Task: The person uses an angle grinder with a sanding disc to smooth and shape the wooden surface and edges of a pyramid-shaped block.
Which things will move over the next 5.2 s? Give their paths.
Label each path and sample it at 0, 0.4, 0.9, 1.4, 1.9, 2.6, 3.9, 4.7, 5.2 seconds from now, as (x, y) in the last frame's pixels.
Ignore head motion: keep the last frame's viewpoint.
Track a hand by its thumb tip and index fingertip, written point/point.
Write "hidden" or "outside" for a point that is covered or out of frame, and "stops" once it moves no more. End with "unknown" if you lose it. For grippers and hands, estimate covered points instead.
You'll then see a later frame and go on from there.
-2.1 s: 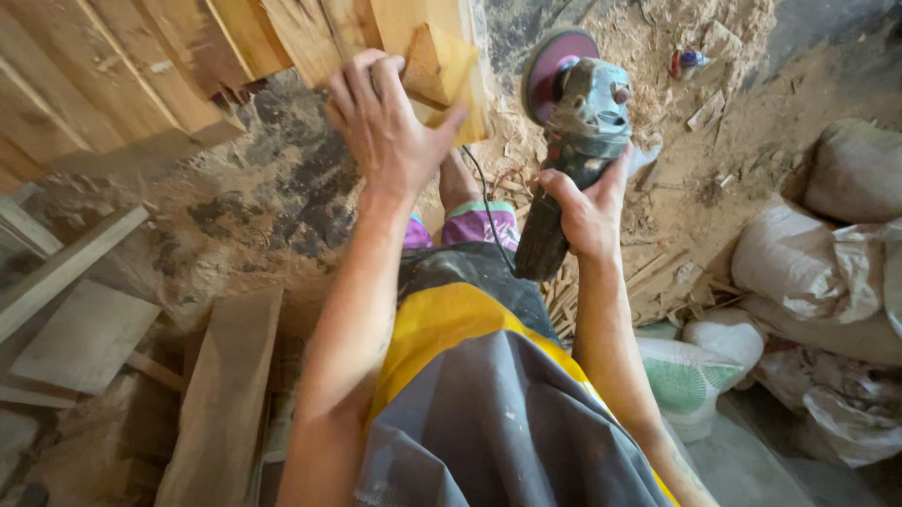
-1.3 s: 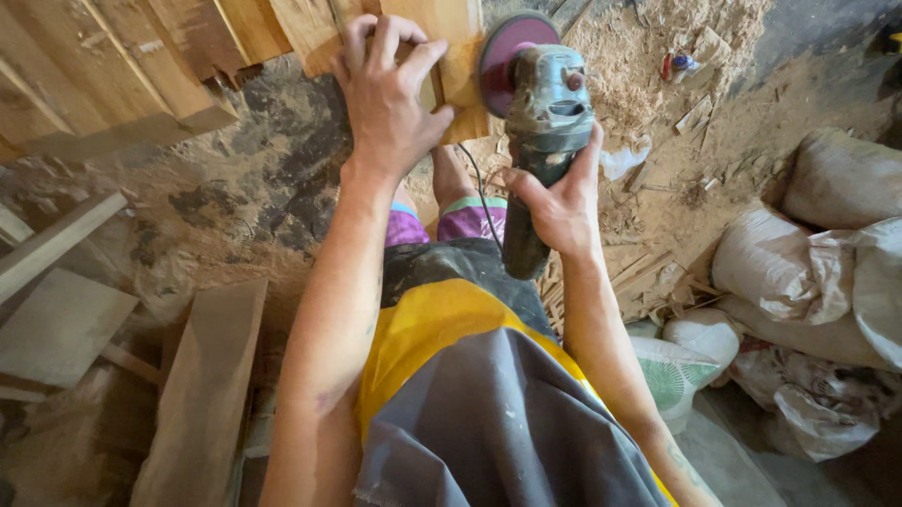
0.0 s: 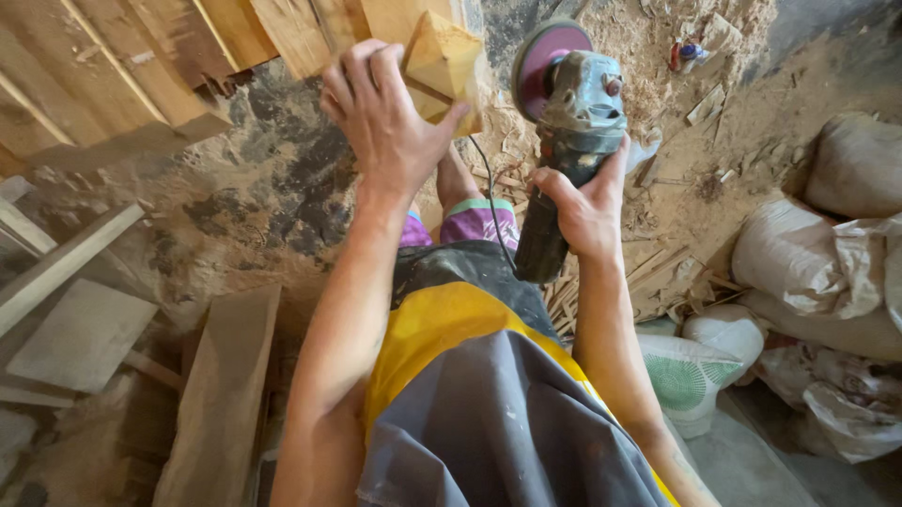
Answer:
angle grinder with sanding disc: (575, 138) (561, 136) (550, 138) (548, 138) (568, 150) (556, 140) (561, 141) (576, 148) (571, 152)
pyramid-shaped wooden block: (441, 58) (465, 68) (461, 72) (462, 74) (452, 72) (460, 71) (461, 76) (444, 96) (444, 87)
left hand: (468, 104)/(397, 44) (446, 109)/(432, 37) (446, 108)/(439, 50) (443, 110)/(442, 51) (409, 100)/(435, 28) (442, 107)/(441, 47) (438, 110)/(441, 66) (455, 145)/(413, 91) (459, 127)/(418, 73)
right hand: (540, 175)/(590, 128) (528, 173)/(579, 117) (519, 174)/(575, 112) (516, 173)/(566, 113) (537, 178)/(583, 129) (522, 176)/(570, 121) (529, 174)/(575, 119) (545, 174)/(592, 126) (541, 179)/(583, 136)

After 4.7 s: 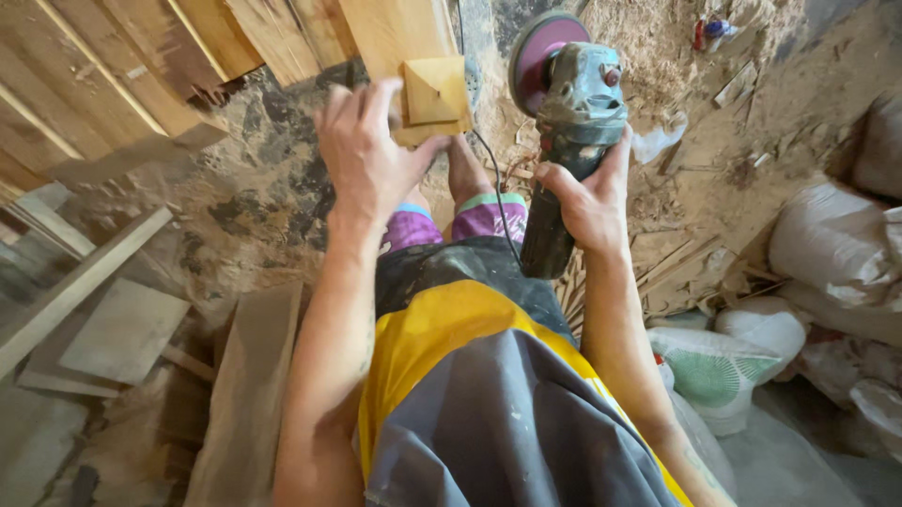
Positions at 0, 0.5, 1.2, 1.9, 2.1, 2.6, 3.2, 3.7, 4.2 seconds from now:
angle grinder with sanding disc: (574, 137) (568, 140) (554, 132) (564, 140) (567, 133) (575, 129) (546, 128) (559, 135) (554, 141)
pyramid-shaped wooden block: (435, 90) (436, 81) (462, 69) (459, 77) (458, 70) stops
left hand: (450, 139)/(403, 86) (454, 120)/(408, 68) (449, 100)/(437, 32) (446, 110)/(435, 36) (412, 103)/(426, 16) (456, 98)/(431, 48) (440, 94)/(427, 76) stops
right hand: (542, 165)/(591, 112) (537, 171)/(581, 124) (517, 173)/(573, 107) (528, 171)/(580, 117) (530, 168)/(584, 111) (541, 159)/(588, 108) (512, 164)/(561, 103) (528, 164)/(575, 111) (523, 169)/(565, 123)

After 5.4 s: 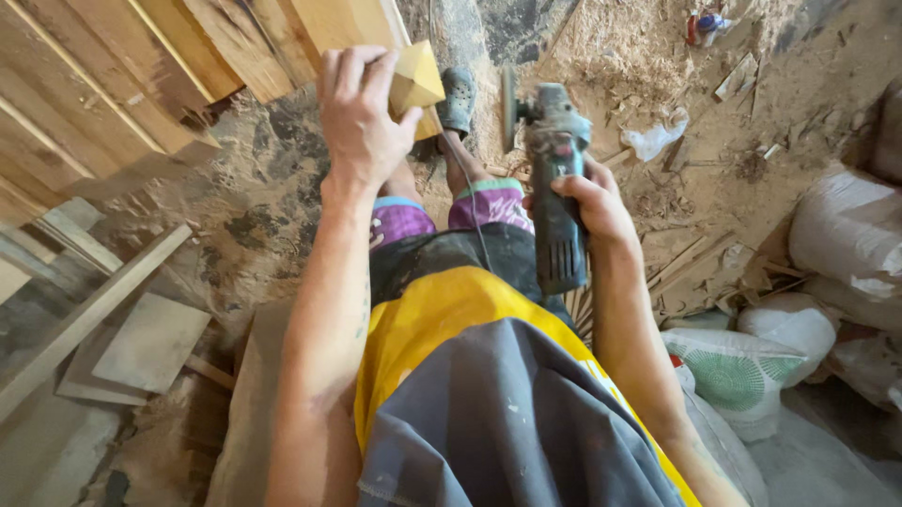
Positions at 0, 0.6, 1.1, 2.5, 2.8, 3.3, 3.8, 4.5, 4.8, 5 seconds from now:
angle grinder with sanding disc: (555, 172) (521, 163) (513, 150) (552, 159) (536, 155) (518, 156) (518, 146) (531, 171) (539, 161) (531, 162)
left hand: (423, 108)/(395, 52) (413, 115)/(406, 70) (407, 112)/(405, 74) (412, 115)/(390, 57) (425, 106)/(408, 52) (410, 119)/(410, 67) (401, 97)/(411, 83) (426, 124)/(376, 80) (404, 130)/(390, 63) (417, 112)/(400, 49)
right hand: (560, 187)/(547, 163) (522, 176)/(513, 136) (509, 159)/(507, 120) (547, 168)/(549, 132) (532, 163)/(535, 124) (514, 165)/(514, 125) (511, 153)/(510, 113) (526, 177)/(529, 141) (533, 166)/(535, 128) (525, 167)/(527, 127)

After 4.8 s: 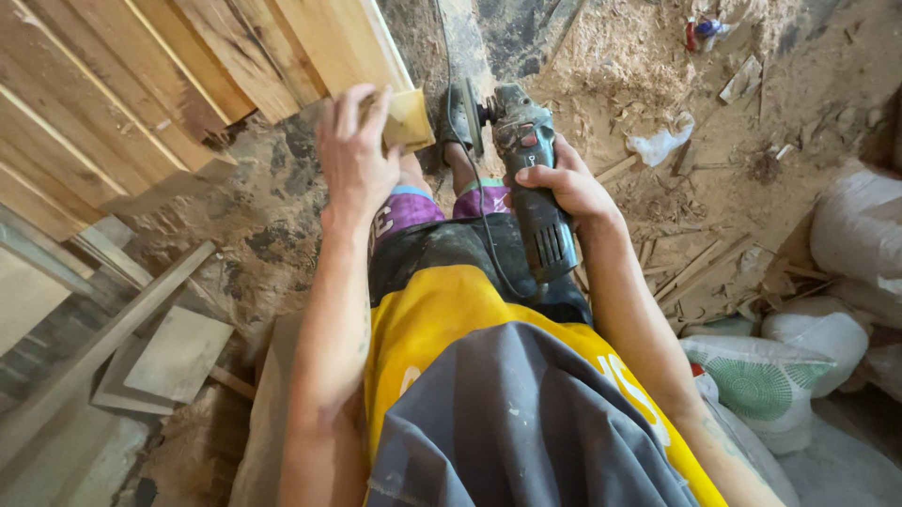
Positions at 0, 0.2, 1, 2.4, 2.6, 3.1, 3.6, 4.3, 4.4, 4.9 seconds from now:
angle grinder with sanding disc: (530, 172) (522, 173) (508, 164) (489, 133) (498, 129) (499, 125) (512, 126) (522, 151) (522, 157) (510, 160)
pyramid-shaped wooden block: (406, 117) (414, 103) (420, 115) (418, 114) (419, 112) (421, 114) (413, 117) (416, 109) (419, 106) (423, 111)
left hand: (402, 150)/(385, 92) (414, 134)/(393, 78) (416, 147)/(406, 101) (415, 148)/(398, 102) (417, 149)/(398, 103) (418, 150)/(399, 107) (432, 151)/(381, 103) (429, 138)/(388, 93) (423, 137)/(393, 85) (416, 140)/(401, 94)
right hand: (524, 177)/(525, 142) (516, 178)/(518, 141) (501, 167)/(501, 132) (480, 171)/(535, 84) (484, 169)/(542, 86) (482, 166)/(544, 80) (491, 163)/(560, 77) (514, 167)/(537, 103) (518, 172)/(527, 113) (507, 167)/(505, 128)

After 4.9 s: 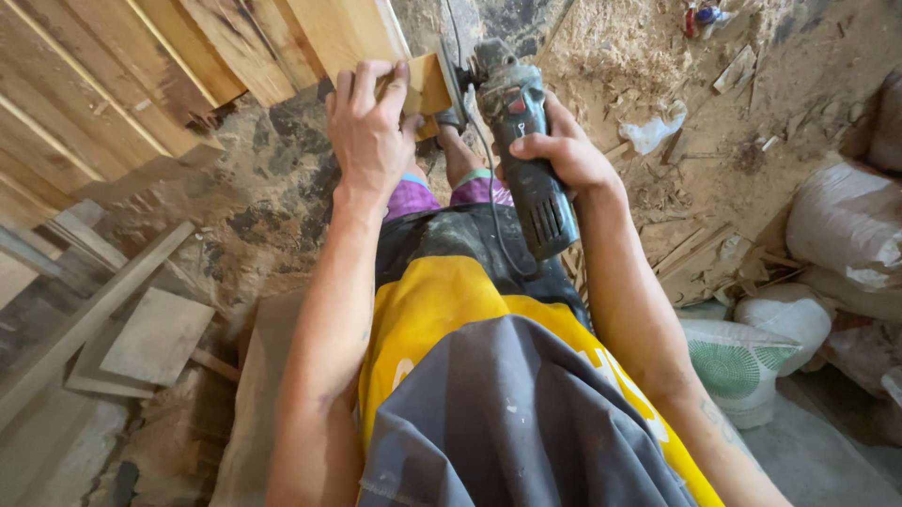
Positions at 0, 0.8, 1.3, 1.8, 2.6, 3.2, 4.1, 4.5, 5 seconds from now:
angle grinder with sanding disc: (519, 141) (529, 163) (523, 155) (515, 152) (522, 166) (566, 153) (577, 150) (621, 201) (670, 214)
pyramid-shaped wooden block: (426, 86) (399, 102) (411, 76) (418, 85) (413, 82) (383, 79) outside hidden hidden
left hand: (417, 118)/(402, 66) (409, 117)/(366, 118) (412, 110)/(391, 61) (410, 117)/(402, 71) (410, 113)/(397, 67) (395, 92)/(377, 75) outside outside outside
right hand: (517, 149)/(513, 106) (527, 170)/(530, 124) (522, 160)/(519, 117) (515, 157)/(507, 114) (518, 168)/(513, 124) (565, 156)/(564, 118) (584, 157)/(563, 132) (634, 222)/(609, 162) (697, 262)/(658, 200)

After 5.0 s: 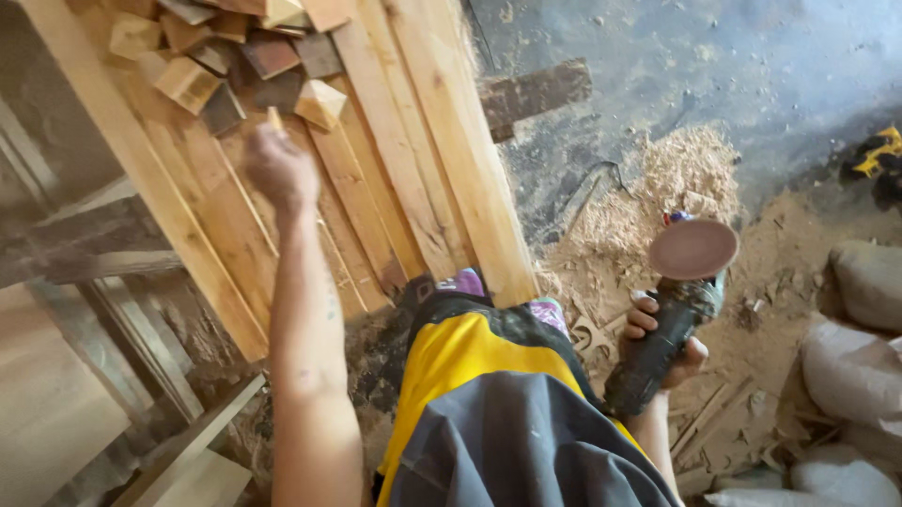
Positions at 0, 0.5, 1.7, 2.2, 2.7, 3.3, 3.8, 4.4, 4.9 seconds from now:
angle grinder with sanding disc: (671, 313) (659, 278) (563, 259) (562, 257) (560, 255) (586, 259) (573, 257) (566, 257) (556, 254)
pyramid-shaped wooden block: (271, 128) (476, 225) (511, 223) (511, 222) (510, 222) (492, 225) (511, 225) stops
left hand: (277, 133)/(273, 125) (462, 208)/(461, 207) (508, 244)/(499, 211) (508, 239)/(498, 208) (506, 242)/(499, 208) (495, 252)/(464, 206) (505, 250)/(493, 214) (505, 244)/(496, 211) (501, 243)/(497, 210)
right hand: (699, 345)/(661, 305) (687, 309)/(646, 262) (550, 288)/(591, 239) (547, 283)/(587, 235) (546, 279)/(586, 231) (567, 280)/(610, 240) (555, 281)/(596, 235) (551, 282)/(590, 236) (544, 279)/(583, 230)

